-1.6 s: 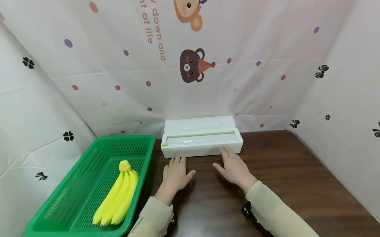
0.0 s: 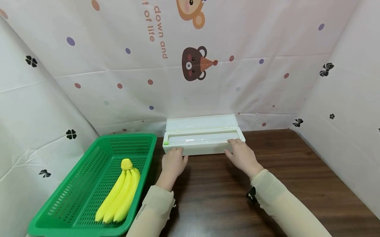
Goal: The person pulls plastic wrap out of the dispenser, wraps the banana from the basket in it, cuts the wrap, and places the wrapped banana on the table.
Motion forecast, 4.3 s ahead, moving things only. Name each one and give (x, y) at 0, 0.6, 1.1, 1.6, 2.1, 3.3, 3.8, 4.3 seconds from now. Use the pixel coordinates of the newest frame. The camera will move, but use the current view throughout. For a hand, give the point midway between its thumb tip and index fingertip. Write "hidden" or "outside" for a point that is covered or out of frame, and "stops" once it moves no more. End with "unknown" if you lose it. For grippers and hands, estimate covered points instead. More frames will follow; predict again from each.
left hand: (185, 155) (184, 151) (184, 147) (186, 143) (187, 142) (182, 141) stops
right hand: (229, 147) (231, 144) (232, 141) (232, 140) (233, 139) (236, 139) stops

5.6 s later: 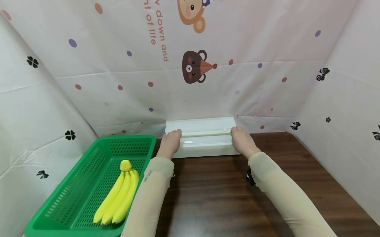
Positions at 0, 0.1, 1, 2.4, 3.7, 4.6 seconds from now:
left hand: (178, 139) (179, 139) (178, 137) (174, 134) (174, 130) (173, 127)
right hand: (234, 136) (234, 135) (234, 131) (236, 129) (238, 124) (239, 121)

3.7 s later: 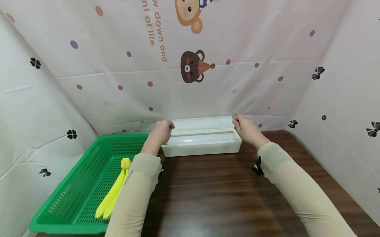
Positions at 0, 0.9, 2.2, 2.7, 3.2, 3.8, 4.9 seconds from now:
left hand: (173, 129) (172, 126) (171, 121) (170, 120) (170, 120) (168, 119) (167, 117)
right hand: (236, 123) (237, 120) (238, 115) (239, 114) (240, 113) (241, 111) (242, 110)

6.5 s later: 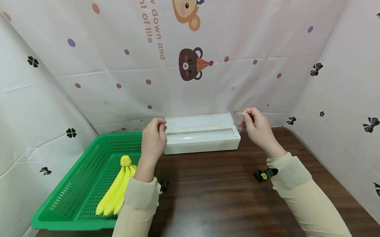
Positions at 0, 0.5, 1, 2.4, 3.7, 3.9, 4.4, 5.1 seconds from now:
clear plastic wrap: (202, 129) (203, 133) (203, 136) (203, 143) (204, 154) (204, 156) (203, 159) (203, 162)
left hand: (164, 123) (163, 130) (164, 135) (163, 146) (165, 162) (166, 164) (168, 172) (169, 179)
right hand: (245, 116) (245, 121) (245, 126) (246, 139) (244, 152) (242, 155) (239, 162) (238, 168)

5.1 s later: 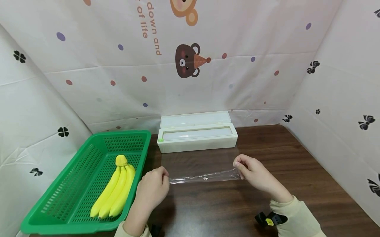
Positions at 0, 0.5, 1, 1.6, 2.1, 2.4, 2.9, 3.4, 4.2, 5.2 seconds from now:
clear plastic wrap: (201, 161) (202, 164) (202, 166) (202, 167) (202, 169) (201, 170) (201, 172) (201, 173) (202, 175) (202, 177)
left hand: (166, 179) (168, 184) (169, 188) (168, 193) (167, 197) (167, 198) (168, 202) (169, 205) (170, 211) (170, 215)
right hand: (236, 167) (235, 172) (235, 176) (233, 182) (233, 187) (233, 190) (233, 195) (232, 199) (233, 202) (234, 208)

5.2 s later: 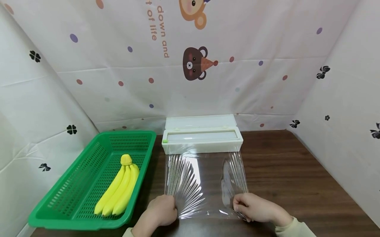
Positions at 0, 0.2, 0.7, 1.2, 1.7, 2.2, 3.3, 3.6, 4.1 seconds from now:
left hand: (172, 216) (173, 217) (172, 220) (170, 223) (170, 225) (168, 226) stops
right hand: (238, 213) (238, 214) (238, 217) (239, 218) (239, 216) (243, 221) (252, 223) stops

